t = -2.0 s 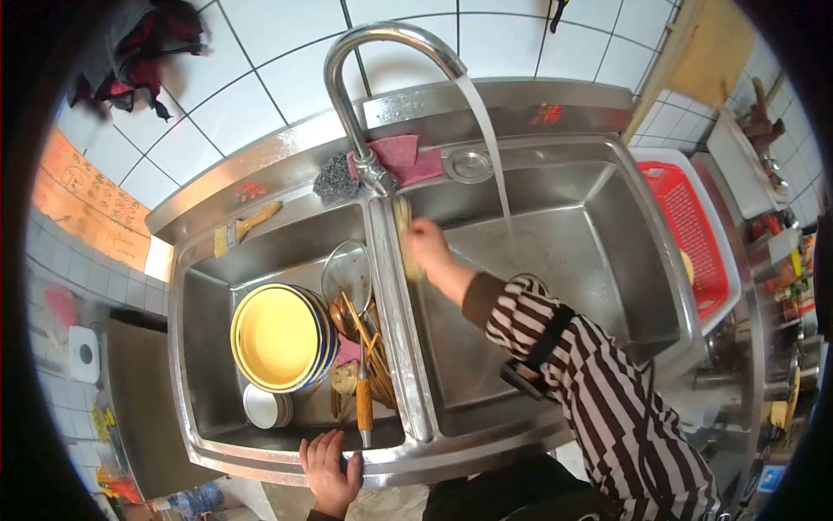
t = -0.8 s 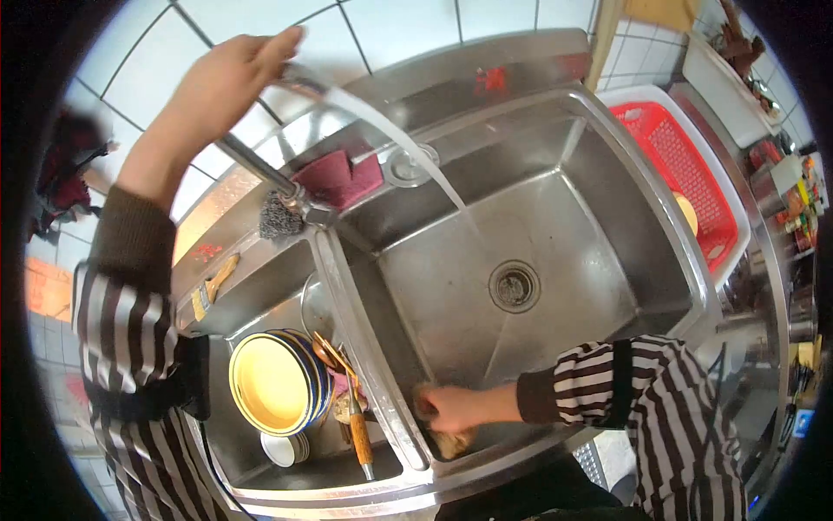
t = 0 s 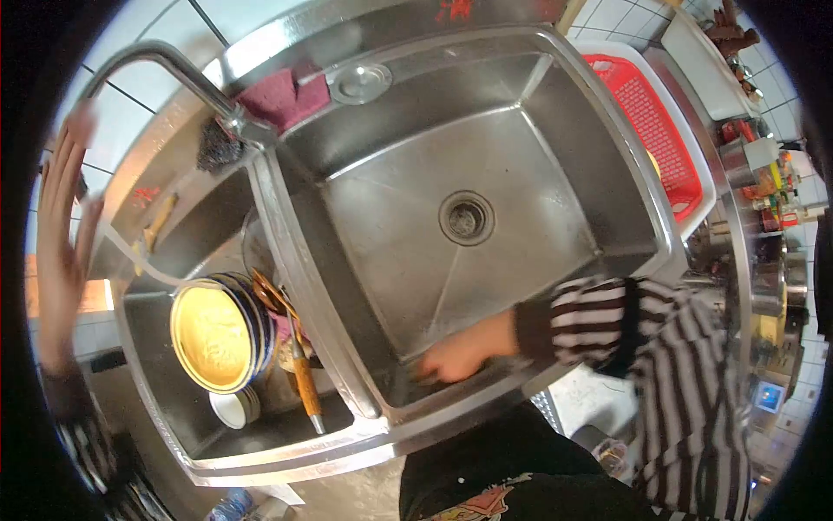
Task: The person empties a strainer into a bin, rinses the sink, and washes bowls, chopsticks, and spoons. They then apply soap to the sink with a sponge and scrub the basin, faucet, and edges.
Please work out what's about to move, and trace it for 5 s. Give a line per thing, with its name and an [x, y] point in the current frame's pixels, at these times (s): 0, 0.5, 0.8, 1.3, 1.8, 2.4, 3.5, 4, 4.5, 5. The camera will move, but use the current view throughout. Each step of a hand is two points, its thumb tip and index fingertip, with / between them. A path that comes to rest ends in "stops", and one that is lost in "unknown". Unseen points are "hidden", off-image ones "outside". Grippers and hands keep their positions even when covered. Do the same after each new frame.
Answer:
yellowish sponge: [414, 378] [398, 376] [598, 256] [594, 256] [486, 317] [460, 343] [530, 70] [653, 199] [520, 44] [525, 28]
curved chrome faucet spout: [130, 53] [114, 74] stops
left hand: [92, 205]/[91, 138] [359, 425]/[334, 387] [335, 432]/[311, 402] [339, 432]/[323, 407] [346, 431]/[329, 408] [342, 434]/[325, 411] [329, 437]/[320, 415] [334, 424]/[327, 409] [334, 424]/[325, 408] [384, 120]/[372, 64]
right hand: [449, 369]/[433, 366] [435, 370]/[438, 369] [583, 269]/[581, 263] [580, 266]/[586, 260] [497, 324]/[497, 315] [480, 343]/[484, 338] [558, 74]/[548, 68] [650, 193]/[652, 173] [518, 40]/[521, 41] [532, 36]/[533, 28]

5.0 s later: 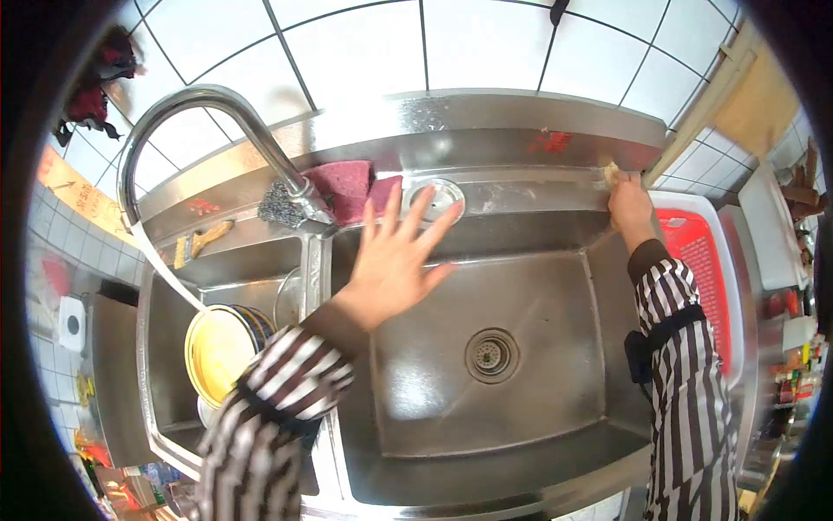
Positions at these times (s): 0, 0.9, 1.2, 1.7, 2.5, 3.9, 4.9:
yellowish sponge: [613, 176] [612, 173] [613, 173] [611, 175] [495, 177] [371, 187] [594, 190]
round metal drain lid: [436, 201] [389, 234] [380, 176] [350, 181] [344, 175] [329, 173] [333, 176]
pink scouring pad: [383, 194] [399, 220] [372, 201] [359, 198] [360, 186] stops
left hand: [440, 265]/[447, 204] [381, 246]/[386, 229] [359, 189]/[368, 171] [329, 177]/[339, 158] [327, 176]/[324, 176] [319, 236]/[329, 163] [323, 241]/[328, 159]
right hand: [618, 187]/[621, 177] [620, 187]/[621, 175] [619, 185]/[621, 177] [617, 186]/[622, 177] [513, 189]/[506, 183] [385, 199]/[376, 193] [611, 192]/[595, 180]

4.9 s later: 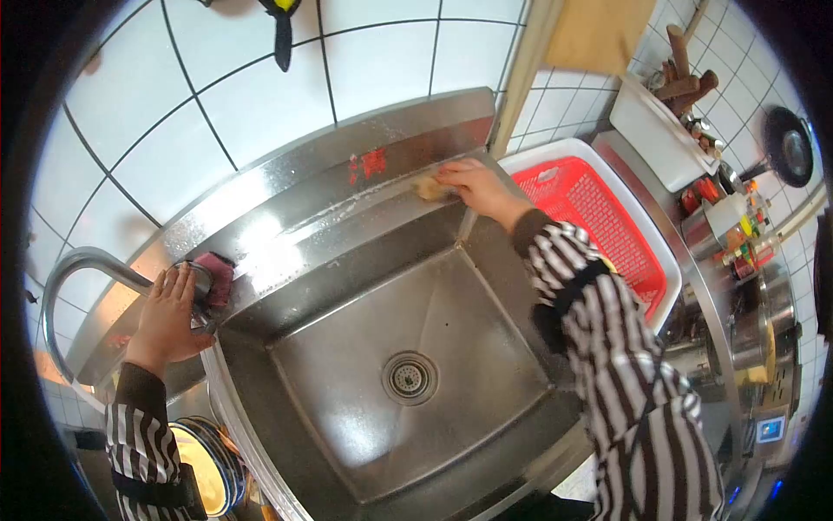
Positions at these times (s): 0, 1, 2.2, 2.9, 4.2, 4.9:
yellowish sponge: [433, 188] [501, 237] [587, 417] outside [324, 486] [274, 376]
left hand: [206, 343]/[183, 269] outside/[282, 497] outside outside outside outside
right hand: [452, 182]/[430, 178] [536, 239]/[507, 227] [589, 448]/[595, 410] outside [317, 478]/[307, 459] [285, 392]/[277, 366]

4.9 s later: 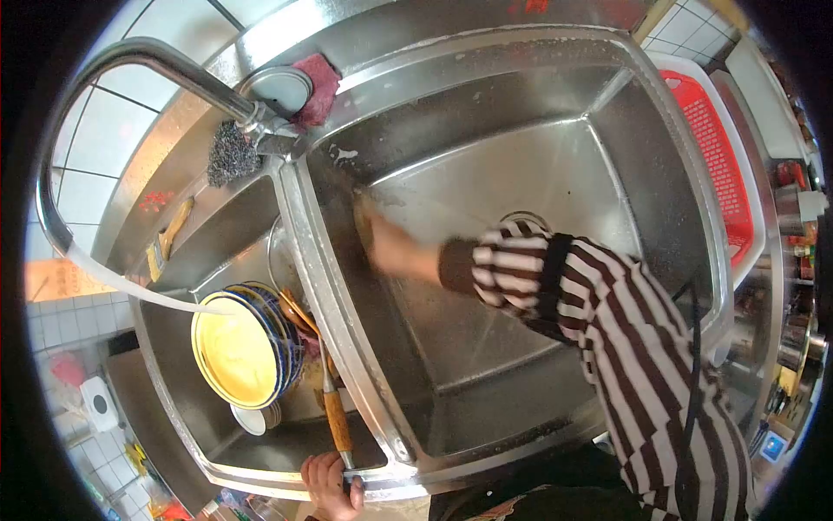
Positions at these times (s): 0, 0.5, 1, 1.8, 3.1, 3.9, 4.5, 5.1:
yellowish sponge: [363, 224] [371, 237] [582, 102] [508, 91] [572, 113] [500, 114] [516, 111] [411, 178]
right hand: [375, 243]/[368, 213] [377, 250]/[374, 231] [583, 98]/[587, 95] [516, 89]/[522, 80] [574, 110]/[577, 106] [515, 116]/[513, 106] [520, 113]/[528, 100] [416, 186]/[407, 180]

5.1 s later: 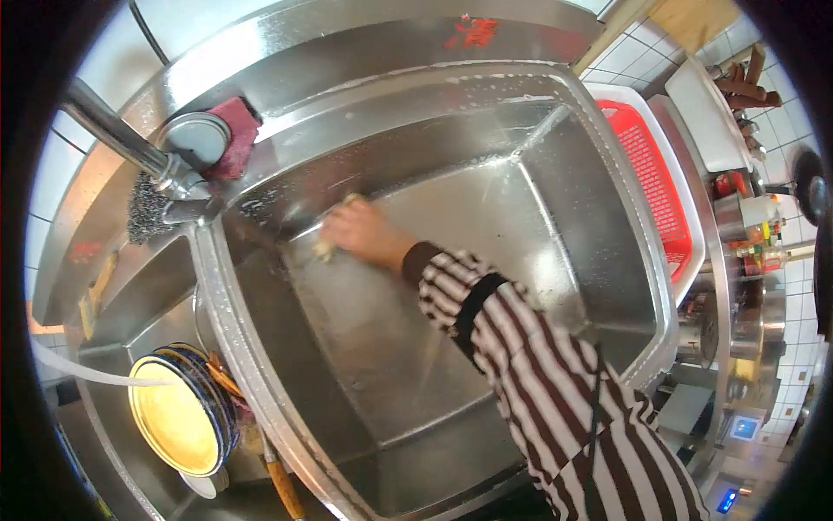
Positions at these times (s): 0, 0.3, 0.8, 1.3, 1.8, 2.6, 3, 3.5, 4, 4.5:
yellowish sponge: [333, 232] [422, 213] [531, 197] [527, 146] [616, 306] [587, 236] [535, 206] [503, 358] [629, 318] [421, 476]

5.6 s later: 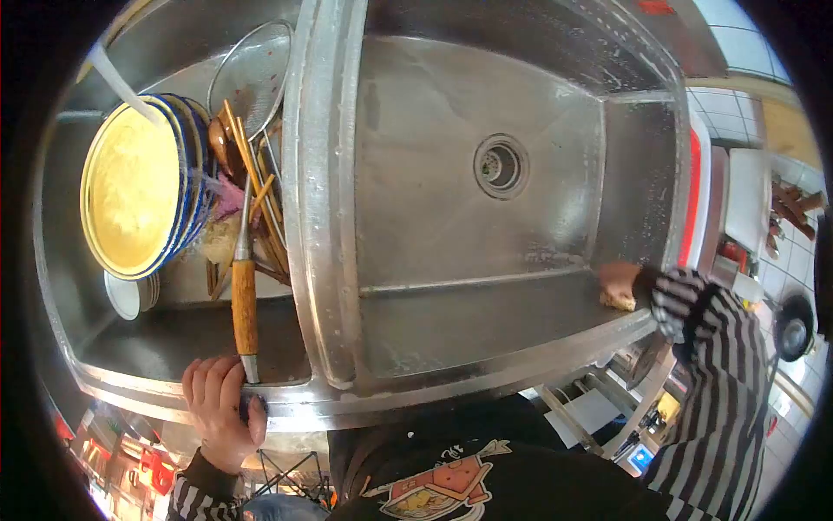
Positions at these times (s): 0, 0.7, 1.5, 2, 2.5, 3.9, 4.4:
yellowish sponge: [614, 294] [345, 151] [449, 57] [583, 61] [454, 45] [496, 140] [471, 126]
right hand: [598, 290]/[600, 283] [353, 134]/[351, 135] [461, 64]/[467, 50] [578, 56]/[589, 55] [473, 55]/[469, 48] [524, 156]/[521, 124] [491, 137]/[483, 114]

